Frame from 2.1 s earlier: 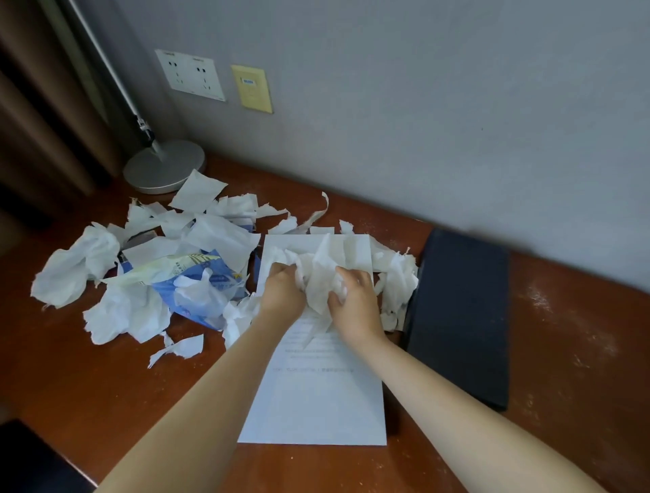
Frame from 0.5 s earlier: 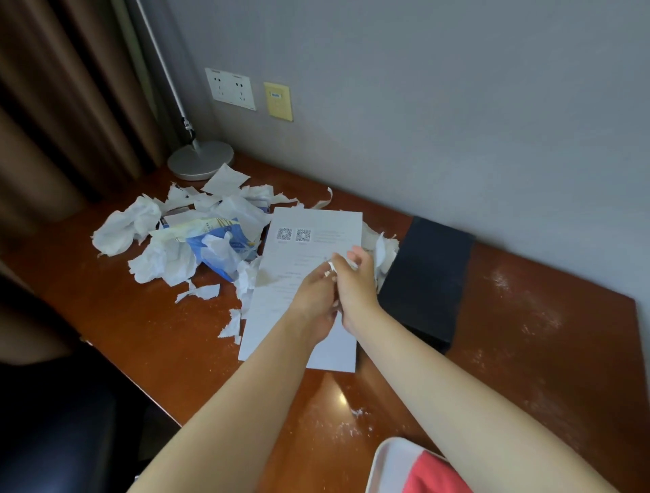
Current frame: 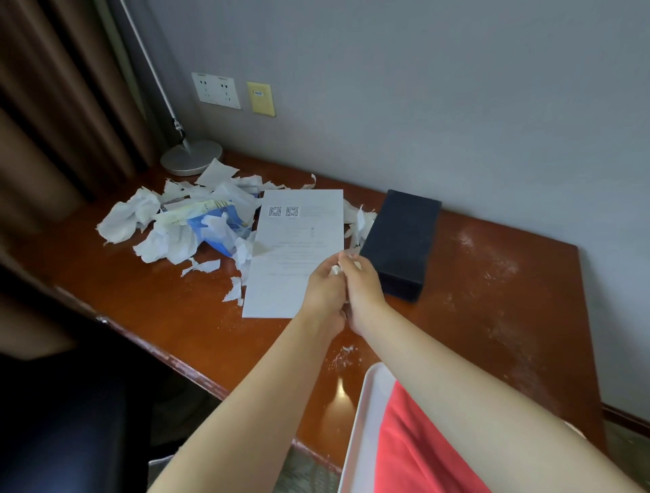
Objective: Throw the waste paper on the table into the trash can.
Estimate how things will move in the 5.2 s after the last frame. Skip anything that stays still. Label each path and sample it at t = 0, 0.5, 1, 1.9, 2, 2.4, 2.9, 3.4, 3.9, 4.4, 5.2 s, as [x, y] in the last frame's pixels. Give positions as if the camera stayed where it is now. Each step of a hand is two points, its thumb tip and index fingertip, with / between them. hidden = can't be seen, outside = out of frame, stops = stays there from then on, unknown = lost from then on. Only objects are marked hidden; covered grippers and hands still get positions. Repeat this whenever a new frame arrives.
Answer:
wad of torn white tissue: [338, 269] [433, 370] outside outside outside outside outside outside outside outside outside
right hand: [340, 257]/[340, 260] [447, 350]/[430, 338] outside outside outside outside outside outside outside outside outside

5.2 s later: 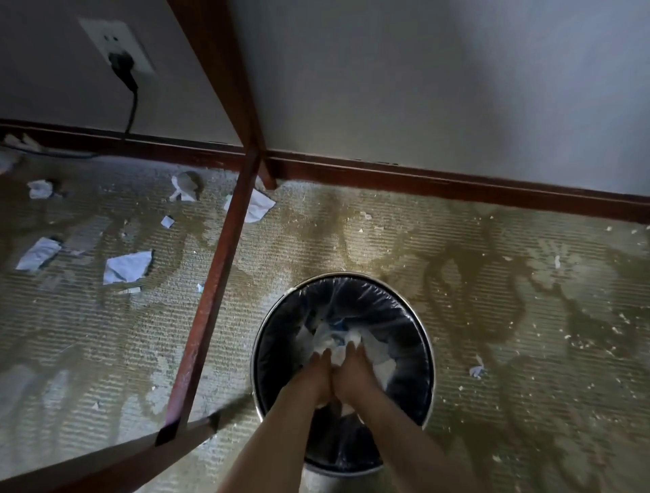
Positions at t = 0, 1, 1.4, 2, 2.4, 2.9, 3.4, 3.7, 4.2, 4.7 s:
wad of torn white tissue: [338, 349] [344, 378] [344, 378] [344, 378] hidden hidden hidden hidden hidden hidden
right hand: [326, 354]/[348, 335] outside unknown

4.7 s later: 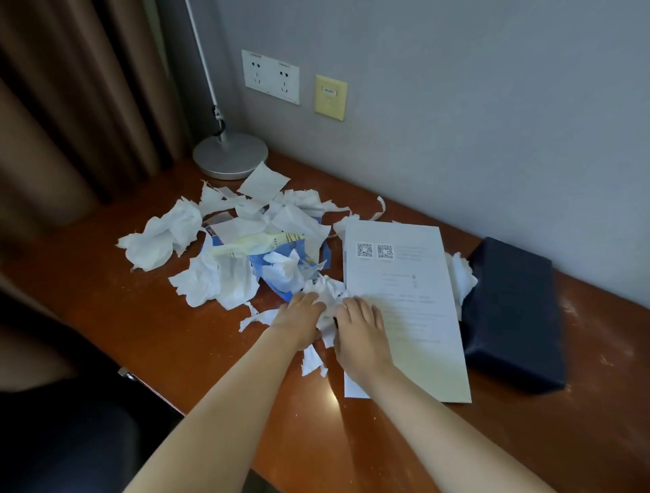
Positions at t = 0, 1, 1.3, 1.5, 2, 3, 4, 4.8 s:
blue and yellow wrapper bunched with tissue: [279, 260] [282, 276] [292, 275] [299, 272] [311, 261] [339, 258] [481, 408] outside
left hand: [319, 328]/[325, 301] [294, 284]/[273, 259] [299, 287]/[285, 271] [314, 285]/[312, 284] [323, 280]/[326, 260] [341, 244]/[346, 248] [505, 417]/[502, 427] outside
right hand: [340, 366]/[337, 331] [315, 298]/[316, 264] [305, 284]/[308, 264] [308, 266]/[311, 265] [320, 256]/[330, 256] [347, 258]/[354, 234] [488, 414]/[482, 386] outside

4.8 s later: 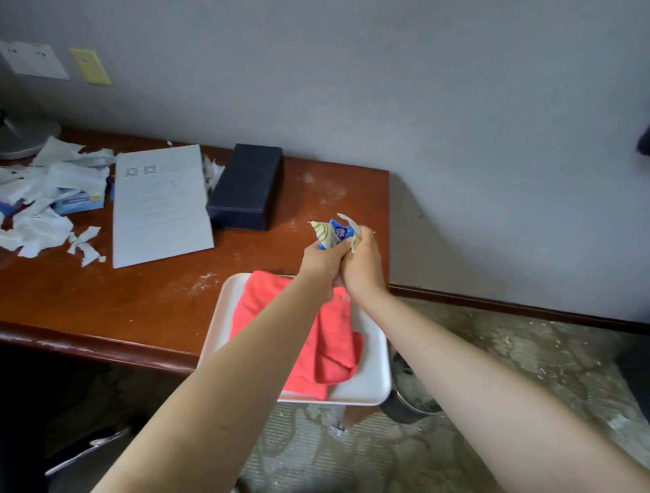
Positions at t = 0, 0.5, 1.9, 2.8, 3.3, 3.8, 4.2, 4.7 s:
blue and yellow wrapper bunched with tissue: [336, 234] [424, 230] [445, 357] [407, 379] [409, 374] [434, 369] stops
left hand: [351, 242]/[348, 238] [433, 233]/[437, 237] [450, 364]/[450, 361] [403, 381]/[399, 381] [406, 378]/[400, 374] [432, 347]/[431, 343] [456, 288]/[445, 266] [363, 279]/[341, 247]
right hand: [349, 249]/[347, 231] [430, 239]/[425, 231] [451, 366]/[455, 351] [416, 381]/[412, 383] [417, 379]/[418, 373] [448, 351]/[443, 343] [465, 284]/[458, 264] [399, 251]/[380, 224]

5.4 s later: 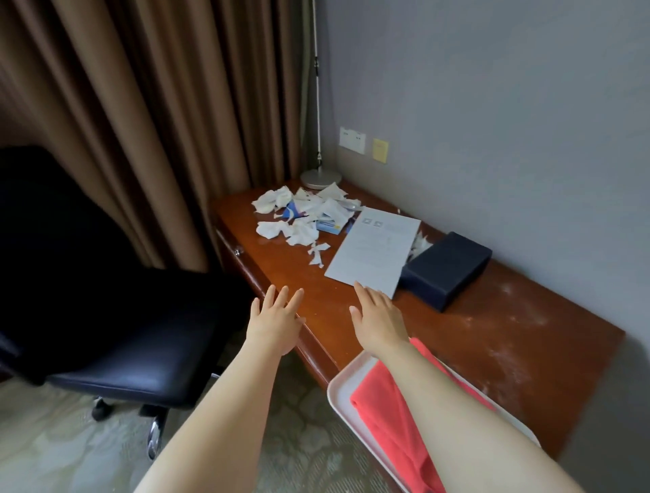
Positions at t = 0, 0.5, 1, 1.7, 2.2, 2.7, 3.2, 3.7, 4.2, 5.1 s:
bunch of white tissue scraps: [299, 230] [299, 230] [299, 230] [302, 229] [318, 216] [323, 207] [328, 210] [322, 222] [317, 230] [329, 215]
left hand: [305, 311]/[302, 280] [263, 266]/[261, 245] [264, 246]/[263, 232] [292, 234]/[290, 219] [313, 233]/[316, 220] [323, 216]/[330, 209] [313, 209]/[317, 198] [310, 228]/[320, 222] [312, 224]/[315, 226] [330, 217]/[331, 215]
right hand: [351, 302]/[356, 277] [327, 267]/[337, 250] [324, 254]/[327, 249] [320, 250]/[322, 250] [316, 229]/[321, 226] [327, 208]/[330, 216] [337, 220]/[343, 219] [336, 232]/[335, 234] [329, 243]/[329, 244] [329, 213]/[324, 213]

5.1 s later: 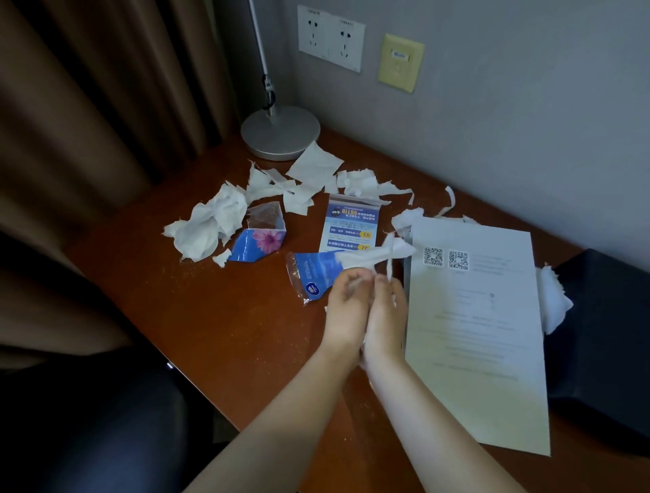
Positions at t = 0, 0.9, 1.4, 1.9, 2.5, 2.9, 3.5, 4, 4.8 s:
bunch of white tissue scraps: [374, 280] [432, 356] outside outside hidden hidden hidden outside outside
left hand: [373, 281]/[376, 277] [430, 330]/[439, 349] outside outside unknown
right hand: [372, 273]/[360, 277] [439, 323]/[412, 327] outside outside unknown

